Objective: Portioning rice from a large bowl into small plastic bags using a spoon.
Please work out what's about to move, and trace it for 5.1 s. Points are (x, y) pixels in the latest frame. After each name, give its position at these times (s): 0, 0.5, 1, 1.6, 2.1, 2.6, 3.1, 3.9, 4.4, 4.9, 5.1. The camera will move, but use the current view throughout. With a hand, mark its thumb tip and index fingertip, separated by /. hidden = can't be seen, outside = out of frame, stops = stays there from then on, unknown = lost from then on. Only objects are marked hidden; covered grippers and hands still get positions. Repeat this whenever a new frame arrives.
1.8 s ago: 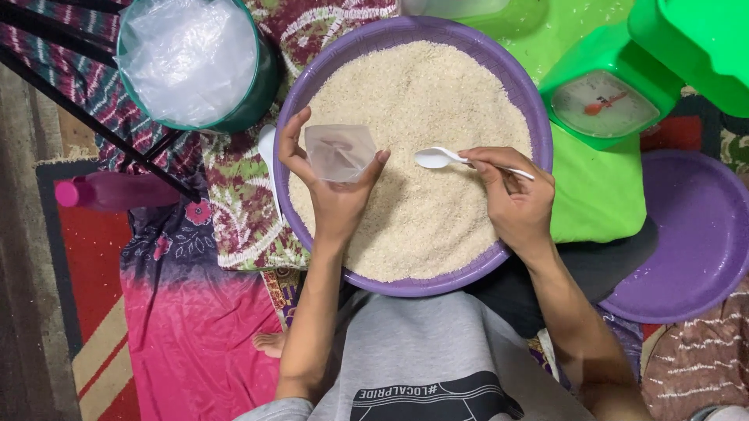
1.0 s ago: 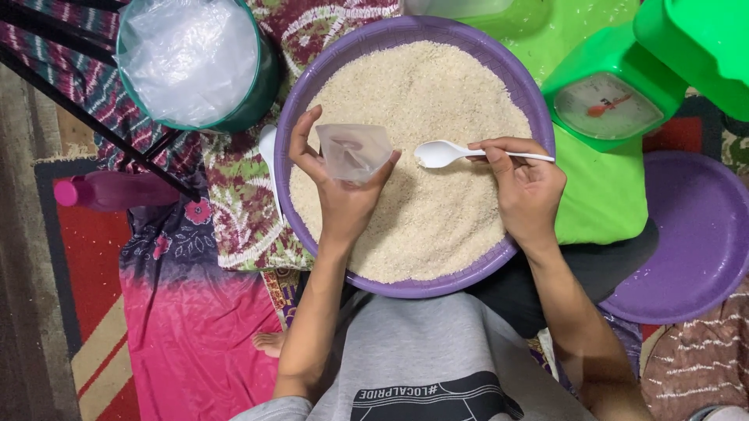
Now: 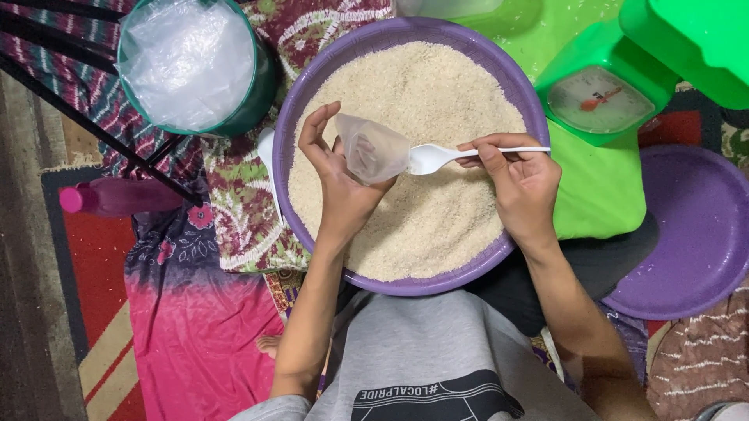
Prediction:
white plastic spoon: (468, 153) (464, 157) (468, 153) (469, 156) (471, 155) (472, 155) (473, 169) (537, 144) (718, 138) outside outside
small clear plastic bag: (373, 150) (379, 143) (375, 145) (390, 135) (383, 141) (384, 144) (370, 162) (409, 154) (594, 138) (673, 81) (621, 90)
left hand: (406, 166)/(324, 110) (412, 165)/(337, 100) (406, 163)/(328, 99) (424, 160)/(348, 87) (418, 163)/(344, 92) (419, 167)/(344, 96) (407, 174)/(321, 110) (455, 168)/(370, 102) (637, 169)/(592, 68) (713, 118)/(644, 20) (664, 120)/(589, 31)
right hand: (485, 145)/(480, 144) (477, 149)/(472, 148) (483, 145)/(479, 144) (480, 148)/(475, 147) (486, 147)/(480, 148) (486, 146)/(481, 145) (478, 168)/(476, 173) (570, 135)/(561, 129) outside outside outside

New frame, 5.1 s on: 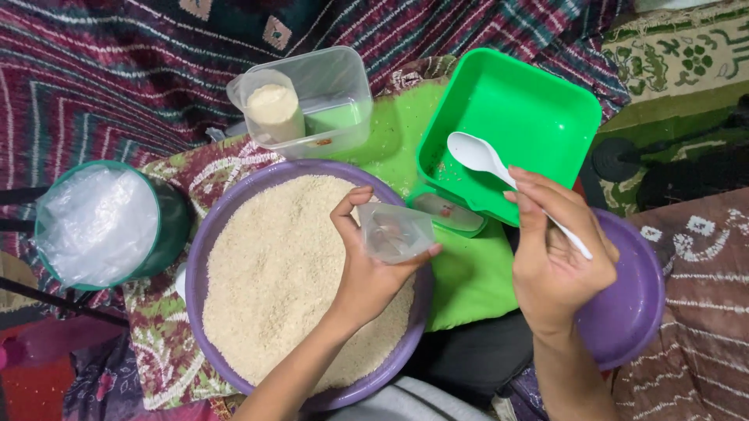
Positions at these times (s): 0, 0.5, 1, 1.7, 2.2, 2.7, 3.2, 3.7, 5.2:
white plastic spoon: (511, 181) (360, 236) (279, 330) (318, 266) (306, 205) (314, 225) (303, 262) (302, 270) (356, 286)
small clear plastic bag: (396, 232) (218, 307) (190, 321) (220, 286) (216, 257) (220, 256) (229, 277) (230, 279) (292, 295)
left hand: (433, 250)/(361, 192) (270, 289)/(184, 292) (236, 302)/(155, 311) (261, 279)/(188, 272) (255, 249)/(184, 241) (259, 251)/(186, 245) (267, 279)/(195, 258) (270, 281)/(195, 259) (331, 315)/(269, 259)
right hand: (520, 193)/(526, 184) (372, 241)/(357, 244) (296, 337)/(272, 340) (328, 261)/(323, 260) (313, 200)/(310, 200) (324, 217)/(324, 215) (309, 256)/(308, 254) (307, 264)/(306, 262) (371, 281)/(373, 268)

